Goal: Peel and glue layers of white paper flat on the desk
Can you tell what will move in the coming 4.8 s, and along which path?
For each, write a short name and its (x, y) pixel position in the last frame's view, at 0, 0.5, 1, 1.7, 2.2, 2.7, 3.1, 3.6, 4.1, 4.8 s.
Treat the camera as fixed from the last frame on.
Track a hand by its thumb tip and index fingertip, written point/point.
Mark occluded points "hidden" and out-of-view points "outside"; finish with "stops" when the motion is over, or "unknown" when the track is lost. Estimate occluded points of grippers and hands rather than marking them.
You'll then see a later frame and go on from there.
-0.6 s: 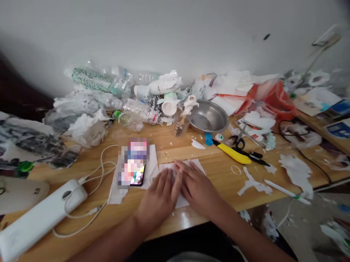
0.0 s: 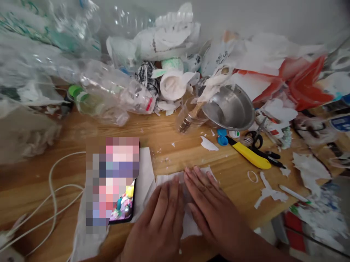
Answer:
white paper sheet: (186, 200) (189, 196) (185, 201) (175, 207) (180, 209) (181, 204) (178, 201) (178, 204) (173, 209) (179, 206)
left hand: (177, 218)/(182, 190) (175, 209)/(180, 188) (176, 209)/(184, 195) (183, 170)/(178, 181) (184, 175)/(184, 188) (184, 177)/(193, 183) (190, 181)/(195, 185) (200, 192)/(191, 179) (191, 182)/(185, 180) (190, 179)/(185, 176)
right hand: (190, 202)/(181, 177) (190, 179)/(184, 167) (187, 192)/(192, 195) (181, 180)/(194, 188) (184, 183)/(190, 181) (181, 176)/(177, 170) (190, 185)/(182, 171) (192, 184)/(191, 178) (190, 188)/(188, 182) (190, 174)/(185, 174)

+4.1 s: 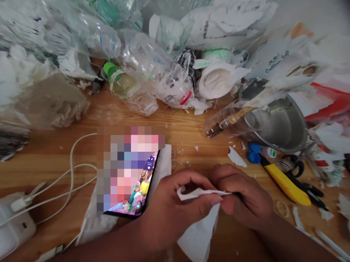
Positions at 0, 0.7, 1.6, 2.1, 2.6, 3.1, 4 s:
white paper sheet: (199, 227) (206, 226) (205, 226) (208, 183) (199, 168) (201, 168) (202, 170)
left hand: (226, 201)/(214, 195) (223, 196)/(214, 190) (221, 197)/(222, 200) (211, 192)/(214, 190) (212, 192)/(214, 193) (205, 188)/(206, 189) (204, 186)/(210, 192)
right hand: (224, 208)/(217, 199) (219, 189)/(215, 188) (222, 193)/(216, 196) (210, 186)/(216, 159) (215, 190)/(202, 175) (210, 184)/(205, 182) (212, 182)/(207, 184)

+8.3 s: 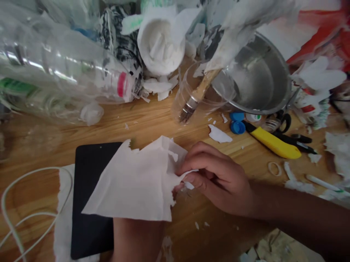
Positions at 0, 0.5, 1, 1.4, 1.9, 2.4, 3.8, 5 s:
white paper sheet: (139, 182) (145, 189) (150, 200) (145, 162) (147, 160) (146, 163) (153, 166) (150, 168)
small torn white paper piece: hidden hidden hidden hidden (167, 178) (175, 189) (177, 186) (182, 185)
right hand: (186, 173)/(179, 176) (189, 176)/(185, 183) (195, 180)/(188, 189) (175, 243)/(200, 210) (184, 184)/(180, 172) (185, 183)/(178, 178) (191, 176)/(184, 174) (187, 177)/(185, 179)

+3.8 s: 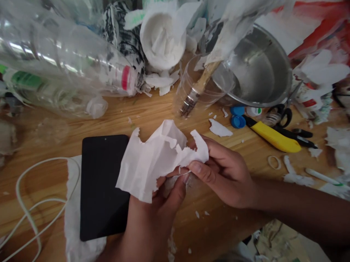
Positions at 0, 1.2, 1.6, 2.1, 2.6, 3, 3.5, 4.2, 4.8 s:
white paper sheet: (155, 156) (151, 158) (149, 155) (150, 155) (149, 155) (153, 146) (153, 149) (156, 142) (171, 140)
small torn white paper piece: (178, 175) (182, 173) (181, 169) (179, 166) (178, 168) (176, 166) (178, 175) (172, 164) (168, 174)
left hand: (189, 174)/(193, 169) (188, 168)/(190, 169) (182, 166)/(184, 171) (186, 169)/(181, 167) (182, 167)/(177, 164) (181, 167)/(176, 159) (182, 172)/(182, 174) (174, 162)/(170, 163) (180, 173)/(172, 169)
right hand: (190, 165)/(184, 163) (187, 166)/(185, 168) (188, 167)/(183, 156) (186, 166)/(181, 169) (187, 159)/(177, 162) (184, 165)/(180, 163) (186, 168)/(182, 172) (183, 165)/(175, 157) (208, 155)/(208, 165)

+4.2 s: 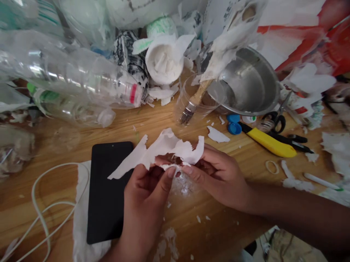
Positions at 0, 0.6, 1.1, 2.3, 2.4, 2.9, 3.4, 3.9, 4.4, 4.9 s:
white paper sheet: (159, 148) (172, 146) (230, 180) stops
small torn white paper piece: (174, 168) (170, 179) (166, 173) (170, 174) (174, 174) (162, 166) (168, 181) (166, 181) (165, 180) (180, 170)
left hand: (176, 166)/(172, 167) (181, 176)/(174, 173) (172, 167)/(167, 170) (177, 180)/(174, 168) (179, 180)/(178, 171) (176, 174)/(164, 157) (186, 181)/(174, 178) (173, 172)/(169, 181) (172, 170)/(173, 178) (168, 182)/(196, 194)
right hand: (184, 169)/(177, 162) (206, 159)/(207, 169) (283, 202)/(284, 175) (180, 174)/(174, 173) (179, 178)/(175, 174) (188, 170)/(172, 164) (185, 176)/(171, 170) (183, 169)/(166, 170) (187, 165)/(169, 169) (213, 157)/(181, 155)

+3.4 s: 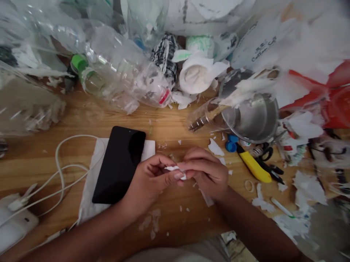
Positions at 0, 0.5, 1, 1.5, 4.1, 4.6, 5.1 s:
small torn white paper piece: (176, 172) (175, 172) (174, 170) (188, 166) (186, 168) (186, 168) (174, 168)
left hand: (187, 175)/(177, 171) (179, 167)/(173, 172) (180, 165)/(176, 170) (174, 173)/(190, 187) (169, 168)/(175, 156) (177, 163)/(174, 177) (167, 166)/(172, 157)
right hand: (185, 172)/(180, 165) (184, 166)/(177, 163) (189, 164)/(179, 163) (210, 164)/(189, 156) unknown

